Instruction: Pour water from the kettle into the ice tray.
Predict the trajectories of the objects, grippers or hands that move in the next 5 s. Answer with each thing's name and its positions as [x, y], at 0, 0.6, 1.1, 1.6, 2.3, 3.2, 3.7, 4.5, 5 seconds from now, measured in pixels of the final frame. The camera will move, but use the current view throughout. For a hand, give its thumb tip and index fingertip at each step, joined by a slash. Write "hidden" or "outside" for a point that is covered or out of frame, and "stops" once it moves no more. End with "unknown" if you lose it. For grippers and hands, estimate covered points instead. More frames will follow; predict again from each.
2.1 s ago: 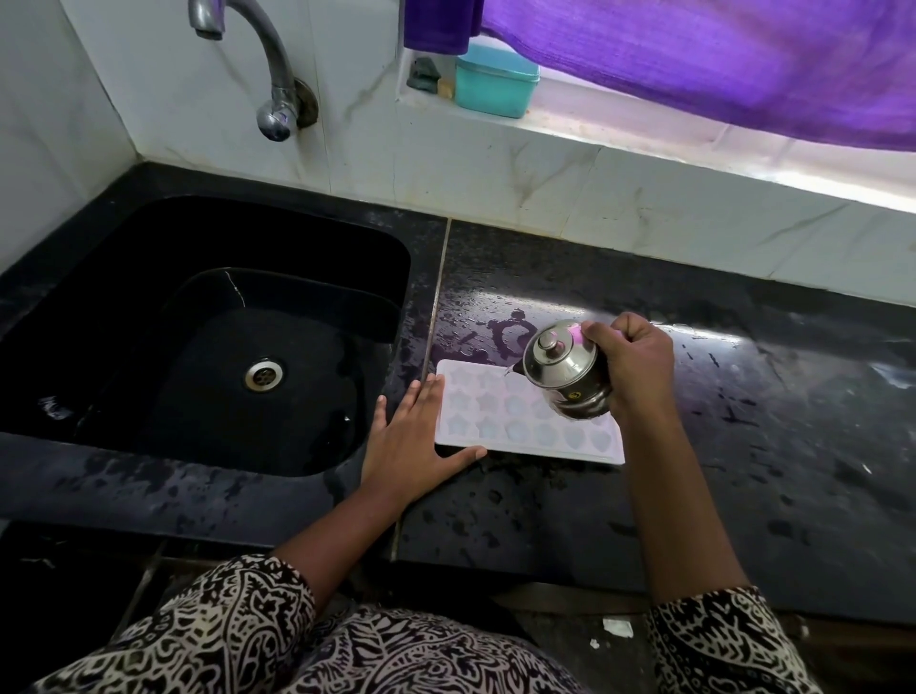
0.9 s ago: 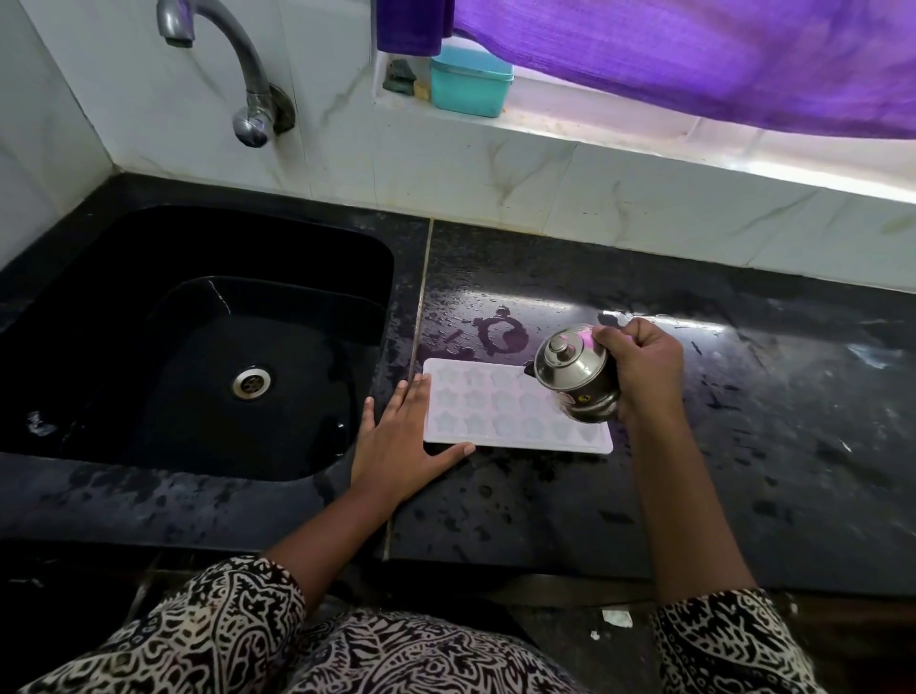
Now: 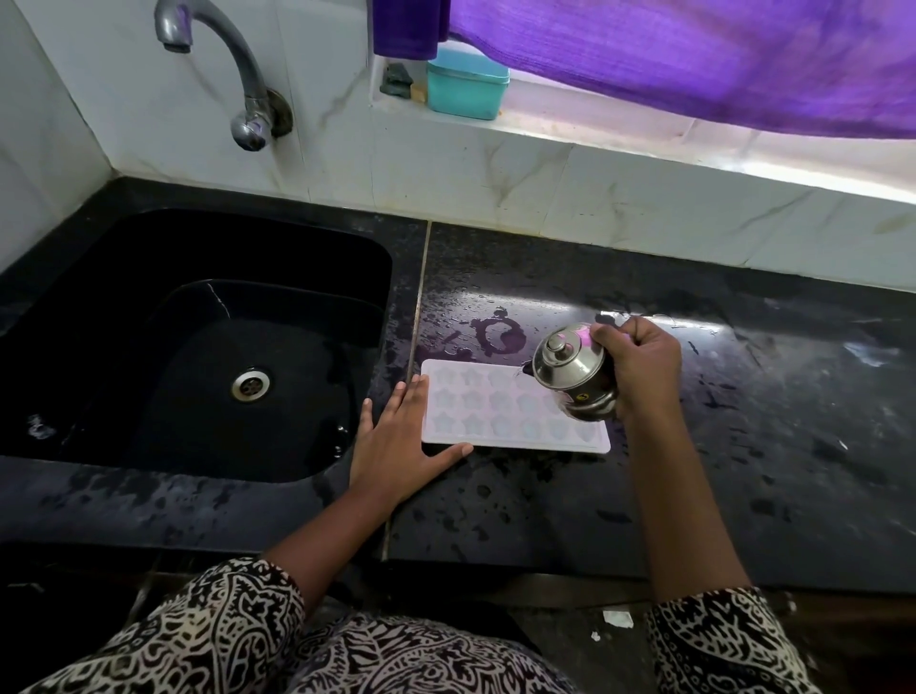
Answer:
small steel kettle: [575, 371] [577, 368] [580, 370] [600, 370] [611, 373] [617, 371] [615, 376] [615, 373] [631, 379]
right hand: [595, 328]/[618, 343] [598, 325]/[619, 340] [600, 324]/[621, 341] [625, 327]/[649, 342] [635, 328]/[656, 347] [639, 329]/[661, 345] [640, 333]/[657, 350] [637, 330]/[659, 347] [656, 340]/[683, 359]

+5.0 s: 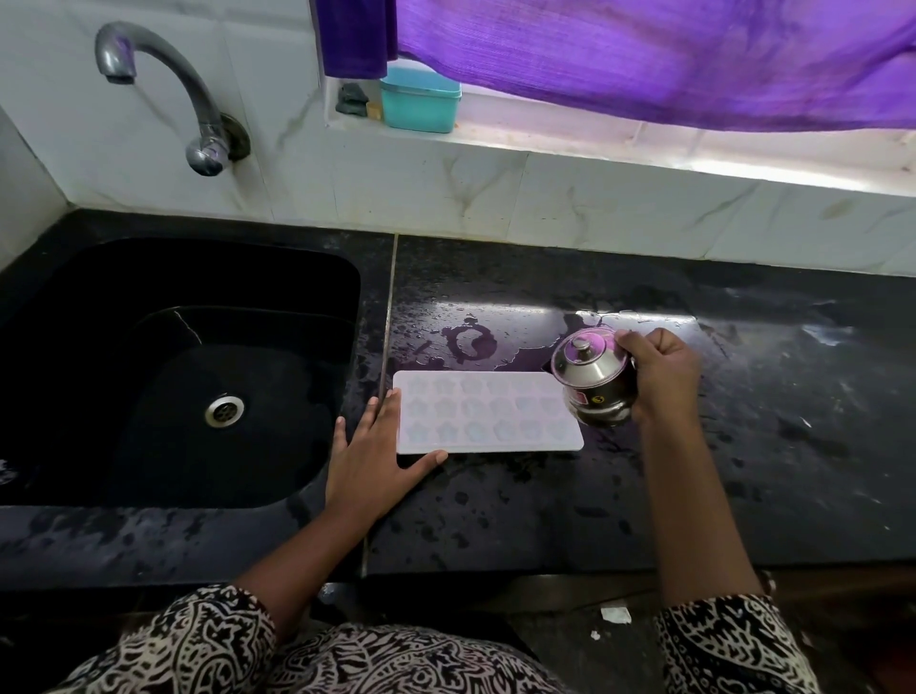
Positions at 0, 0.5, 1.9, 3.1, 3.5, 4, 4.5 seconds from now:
small steel kettle: [594, 375] [598, 379] [601, 379] [617, 377] [623, 385] stops
right hand: [615, 336]/[640, 352] [619, 336]/[638, 353] [622, 338]/[643, 354] [642, 338]/[668, 356] [647, 349]/[673, 365] [646, 347]/[660, 363] [649, 346]/[663, 359]

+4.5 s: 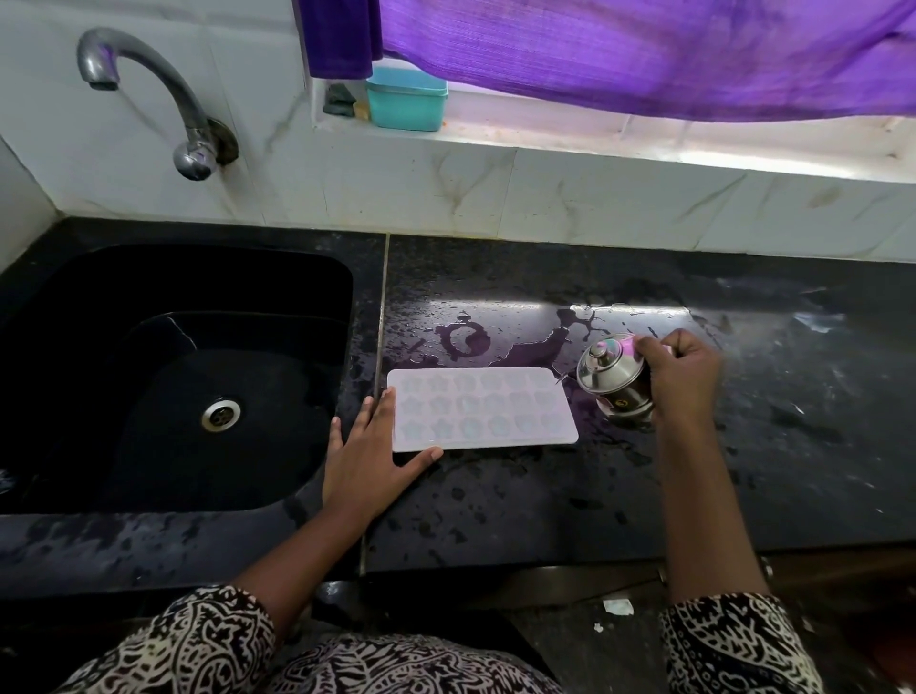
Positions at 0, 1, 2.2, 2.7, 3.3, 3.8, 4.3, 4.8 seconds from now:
small steel kettle: [615, 376] [619, 373] [508, 382] [480, 383] [470, 385] [472, 380] stops
right hand: [639, 337]/[653, 350] [640, 333]/[657, 347] [522, 338]/[545, 352] [490, 342]/[512, 354] [474, 343]/[502, 355] [477, 340]/[504, 351] [478, 336]/[505, 348] [485, 335]/[512, 345]

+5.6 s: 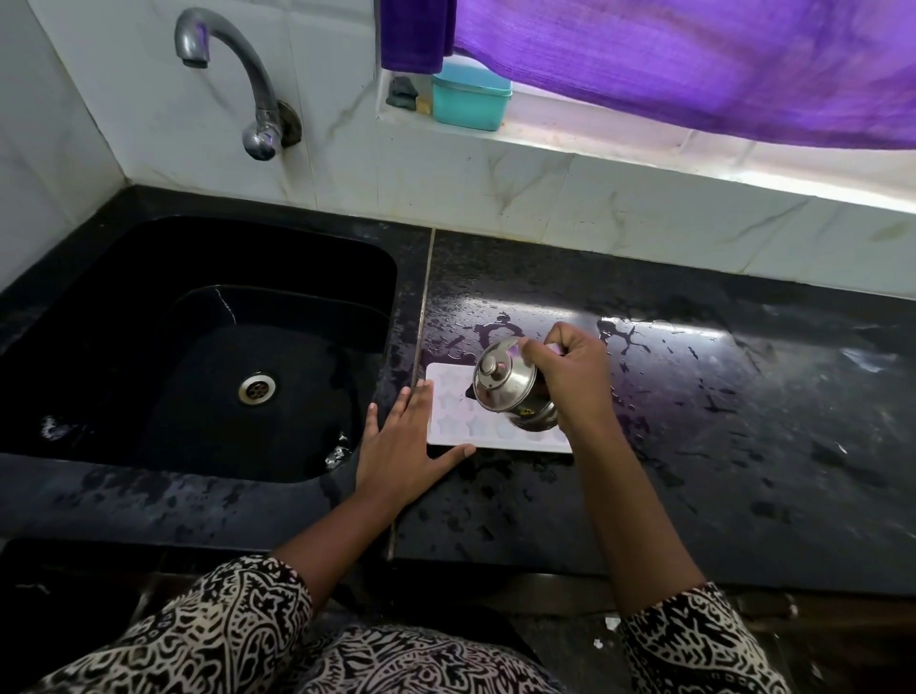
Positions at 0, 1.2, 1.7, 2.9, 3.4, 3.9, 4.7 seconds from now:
small steel kettle: [515, 384] [542, 392] [546, 391] [545, 392] [547, 394] [549, 392] [574, 394]
right hand: [523, 344]/[550, 358] [551, 352]/[576, 368] [554, 352]/[576, 369] [559, 355]/[586, 368] [561, 355]/[588, 370] [564, 353]/[594, 369] [592, 353]/[618, 368]

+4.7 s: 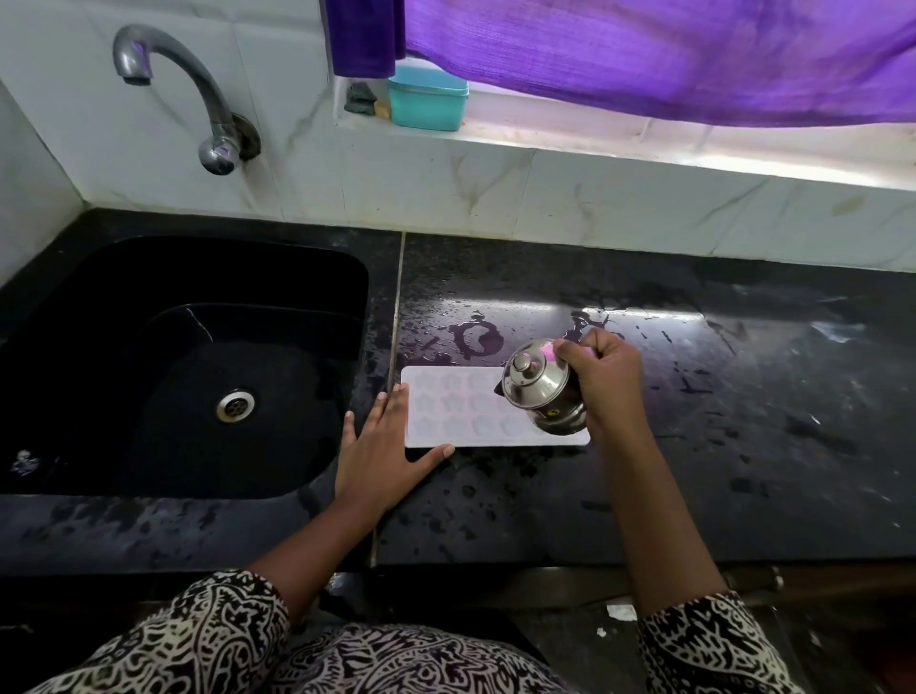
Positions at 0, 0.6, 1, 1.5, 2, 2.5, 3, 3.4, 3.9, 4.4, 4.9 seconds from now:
small steel kettle: [544, 386] [548, 389] [551, 389] [552, 386] [549, 387] [550, 386] [548, 386] [553, 386] [547, 390] [558, 387] [572, 392]
right hand: [559, 344]/[584, 358] [555, 348]/[584, 362] [561, 347]/[586, 362] [558, 345]/[587, 359] [557, 344]/[579, 358] [559, 341]/[582, 358] [558, 344]/[581, 360] [571, 345]/[594, 359] [555, 348]/[579, 363] [577, 345]/[602, 360] [587, 351]/[614, 367]

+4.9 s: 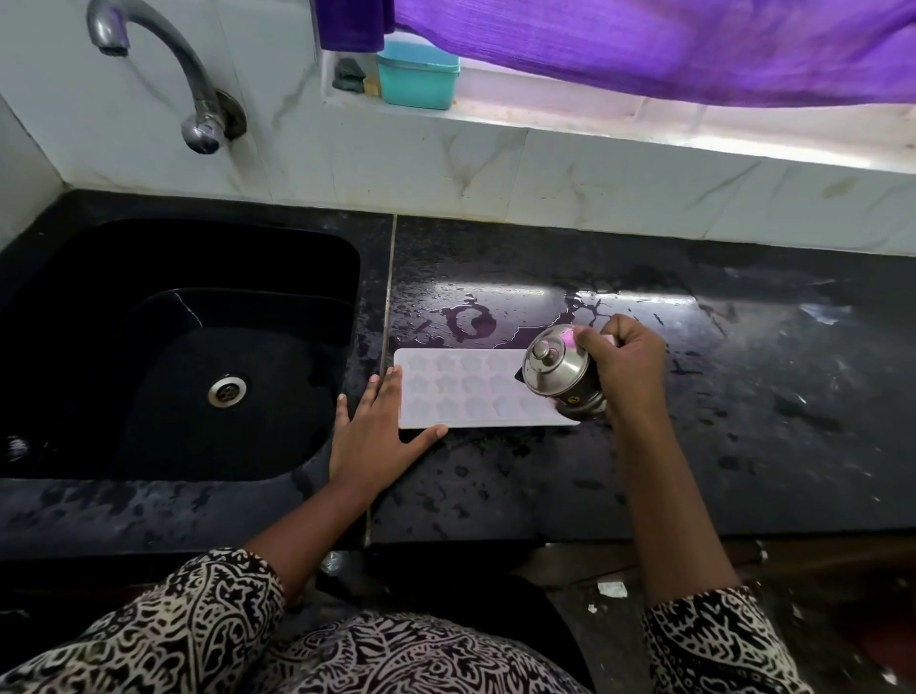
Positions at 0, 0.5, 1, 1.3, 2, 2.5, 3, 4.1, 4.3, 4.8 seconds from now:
small steel kettle: [564, 371] [573, 370] [573, 370] [575, 370] [577, 375] [576, 371] [572, 366] [595, 377] [598, 376] [604, 373]
right hand: [579, 330]/[605, 345] [585, 331]/[606, 347] [586, 328]/[608, 346] [584, 329]/[602, 348] [585, 334]/[611, 352] [584, 330]/[617, 347] [586, 320]/[608, 337] [613, 334]/[637, 353] [611, 331]/[638, 355] [617, 328]/[643, 349]

